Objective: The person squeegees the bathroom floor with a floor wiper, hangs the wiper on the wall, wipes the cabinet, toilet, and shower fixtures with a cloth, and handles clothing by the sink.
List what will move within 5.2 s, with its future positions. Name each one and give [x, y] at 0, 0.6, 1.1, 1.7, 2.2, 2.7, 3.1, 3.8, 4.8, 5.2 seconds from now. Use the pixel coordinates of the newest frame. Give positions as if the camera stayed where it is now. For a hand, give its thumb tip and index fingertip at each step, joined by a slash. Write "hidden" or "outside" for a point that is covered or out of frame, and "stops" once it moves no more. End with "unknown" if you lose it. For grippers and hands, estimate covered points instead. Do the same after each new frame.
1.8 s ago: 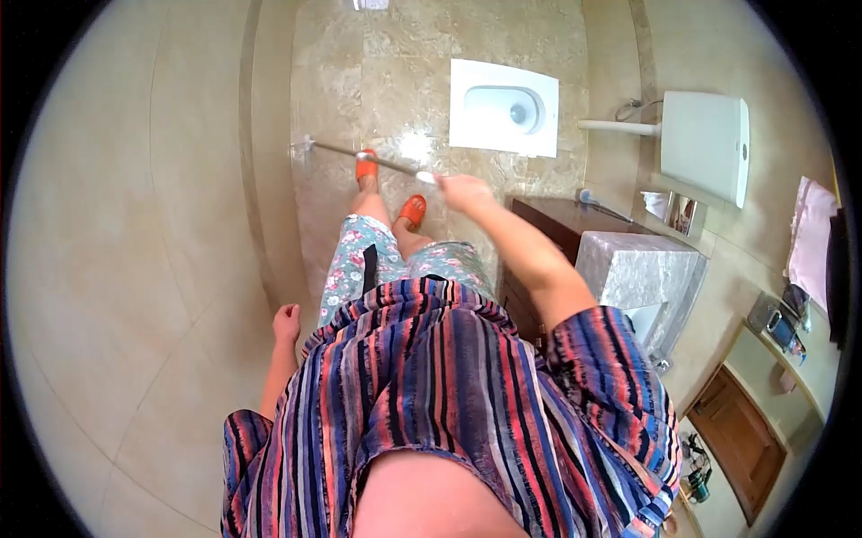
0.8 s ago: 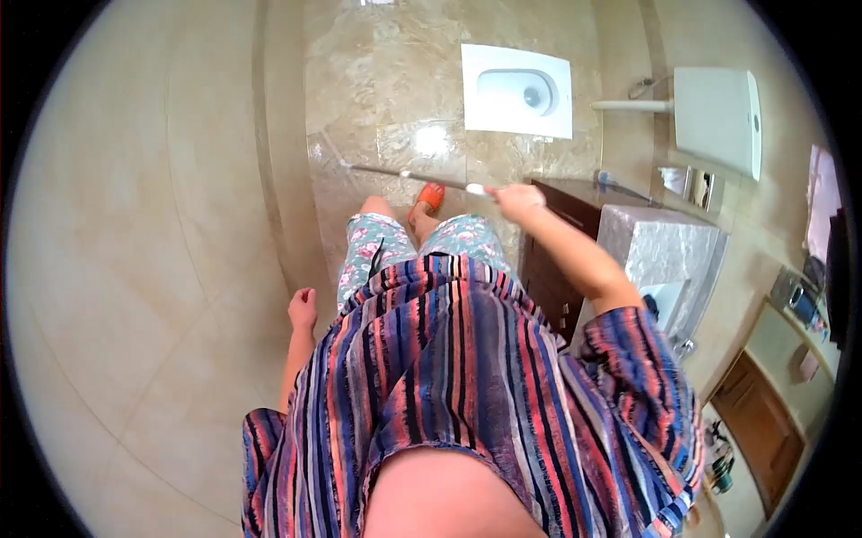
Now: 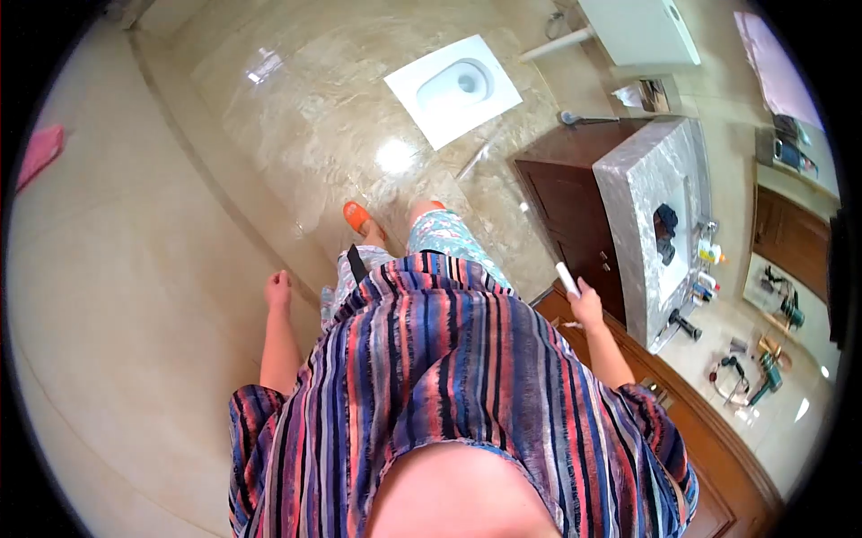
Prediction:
floor squeegee with metal pole and white grip: [525, 213] [459, 146] [234, 125] [442, 110] [329, 108] [370, 130] [437, 94] [253, 69] outside [453, 45]
left hand: [286, 271]/[287, 274] [300, 290]/[298, 292] [322, 322]/[319, 322] [257, 254]/[257, 259] [241, 247]/[239, 250] [223, 242]/[224, 245] [218, 234]/[219, 237] [170, 232]/[172, 237] [168, 61]/[165, 68] [188, 30]/[182, 39]
right hand: [572, 292]/[579, 275] [529, 228]/[529, 216] [286, 126]/[289, 127] [523, 183]/[517, 166] [421, 163]/[413, 148] [477, 186]/[465, 169] [492, 169]/[491, 149] [335, 87]/[326, 82] [453, 17]/[453, 14] [461, 109]/[466, 112]

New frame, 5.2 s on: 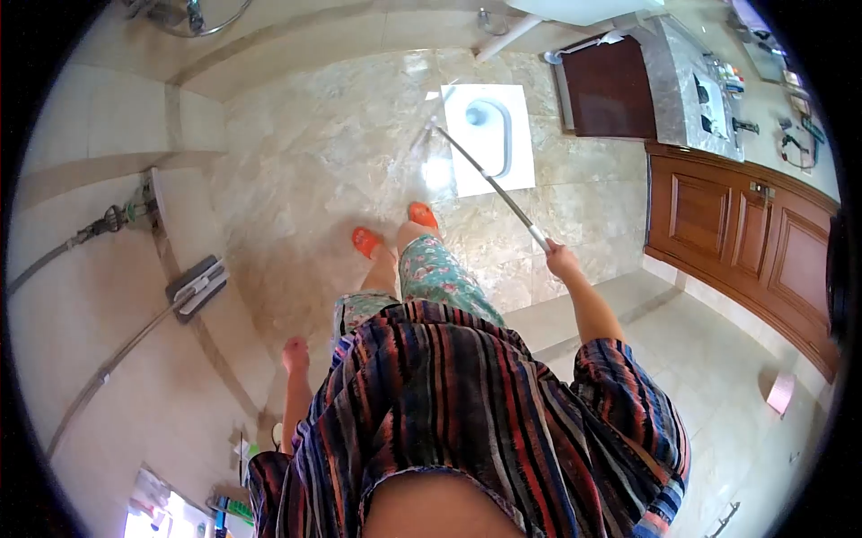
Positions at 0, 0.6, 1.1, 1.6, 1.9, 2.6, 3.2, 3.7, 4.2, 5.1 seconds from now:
floor squeegee with metal pole and white grip: [486, 176] [477, 99] [576, 124] [530, 108] [538, 134] [537, 157] [290, 180] [510, 175] [584, 204] [121, 192]
left hand: [301, 336]/[302, 340] [314, 322]/[312, 324] [328, 281]/[327, 283] [328, 305]/[323, 308] [326, 273]/[321, 275] [330, 302]/[327, 304] [320, 363]/[318, 361] [301, 329]/[300, 331] [319, 361]/[317, 365] [90, 323]/[81, 298]
right hand: [546, 248]/[546, 237] [527, 159]/[525, 160] [603, 185]/[598, 185] [527, 157]/[525, 154] [581, 199]/[578, 195] [592, 231]/[591, 221] [373, 167]/[359, 162] [592, 229]/[588, 217] [610, 238]/[609, 240] unknown

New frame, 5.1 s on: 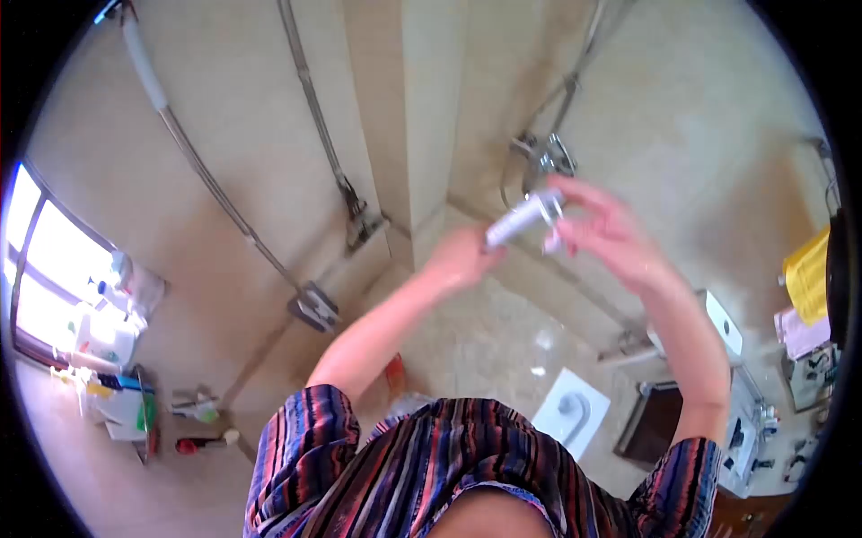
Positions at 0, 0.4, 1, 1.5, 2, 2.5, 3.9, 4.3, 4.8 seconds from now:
floor squeegee with metal pole and white grip: [493, 239] [346, 165] [318, 89] [310, 77] [308, 85] [369, 165] stops
left hand: [507, 259]/[498, 244] [342, 55]/[337, 66] outside/[298, 5] outside [257, 15]/[250, 16] [401, 234]/[399, 234] [650, 344]/[649, 341] [695, 420]/[696, 419] [720, 473]/[721, 470]
right hand: [573, 230]/[562, 196] outside outside outside outside [523, 340]/[531, 342] [570, 451]/[560, 460] [652, 526]/[646, 534] outside

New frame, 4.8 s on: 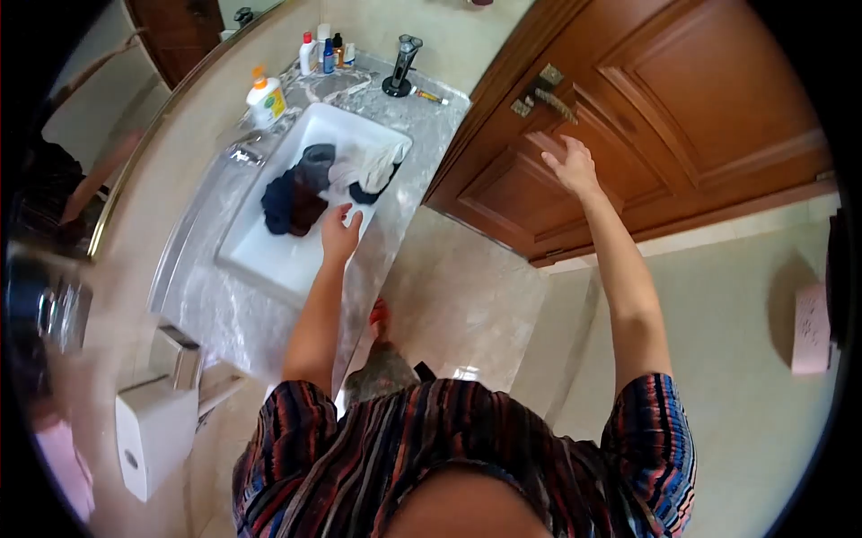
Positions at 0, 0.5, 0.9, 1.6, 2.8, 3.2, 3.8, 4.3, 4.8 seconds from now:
white cloth: [364, 168] [370, 156] [371, 147] [439, 270] [479, 354] [473, 358] [474, 385] [432, 365] [466, 316]
brown wooden panelled door: [626, 128] [619, 103] [626, 111] [638, 235] [654, 323] [645, 311] [662, 332] [455, 447] [455, 447]
left hand: [359, 216]/[349, 207] [387, 157]/[381, 151] [343, 111]/[364, 101] [438, 255]/[460, 246] [525, 366]/[517, 341] [510, 373]/[507, 358] [511, 405]/[512, 390] [460, 396]/[461, 376] [513, 418]/[490, 398]
right hand: [546, 156]/[567, 137] [538, 104]/[553, 102] [536, 112]/[543, 112] [579, 290]/[579, 278] [607, 407]/[611, 411] [613, 408]/[618, 408] [620, 411]/[625, 414] [585, 379]/[569, 380] [471, 284]/[437, 294]

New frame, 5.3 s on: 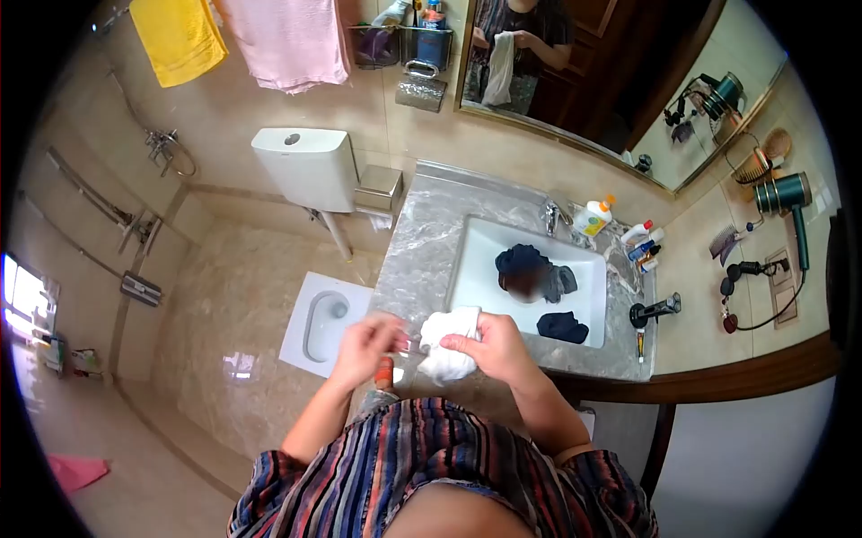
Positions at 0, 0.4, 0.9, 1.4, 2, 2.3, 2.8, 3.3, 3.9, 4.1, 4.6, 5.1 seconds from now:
white cloth: [448, 343] [395, 309] [336, 207] [338, 225] [310, 162] [282, 149] [312, 224] [321, 241] [322, 254] [355, 266] [398, 305] [380, 323]
left hand: [389, 327]/[393, 319] [384, 314]/[388, 306] [340, 246]/[341, 235] [282, 217]/[289, 212] [321, 145]/[302, 141] [283, 131]/[269, 133] [307, 205]/[307, 207] [314, 231]/[315, 233] [316, 246]/[314, 247] [350, 261]/[347, 261] [396, 298]/[396, 300] [382, 319]/[387, 315]
right hand: [446, 339]/[449, 327] [396, 298]/[397, 290] [339, 207]/[348, 206] [403, 204]/[407, 208] [316, 207]/[324, 186] [372, 200]/[378, 193] [383, 214]/[390, 198] [398, 220]/[412, 199] unknown

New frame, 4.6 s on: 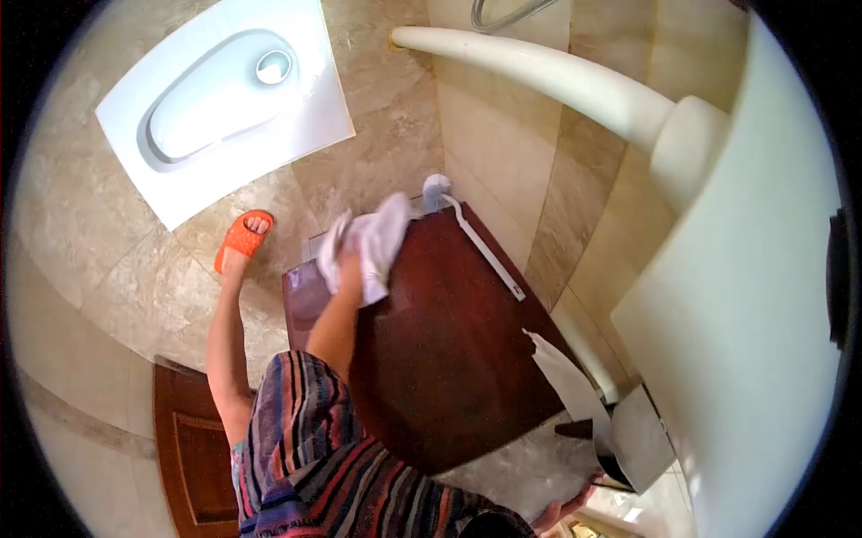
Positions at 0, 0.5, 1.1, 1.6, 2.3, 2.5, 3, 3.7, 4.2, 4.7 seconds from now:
white cloth: [364, 249] [348, 390] [386, 512] [511, 493] outside outside [170, 501] [228, 427] [257, 451] [372, 421]
left hand: [373, 243]/[367, 228] [361, 403]/[366, 380] [391, 518]/[392, 504] [486, 497]/[506, 485] outside outside [195, 500]/[174, 489] [234, 440]/[226, 430] [253, 444]/[257, 436] [407, 442]/[385, 424]
right hand: [563, 504]/[596, 477] [564, 492]/[593, 475] [563, 503]/[582, 494] outside outside [414, 520]/[433, 514] [505, 482]/[525, 474] [469, 477]/[488, 469] [484, 517]/[504, 500] [487, 530]/[505, 508]

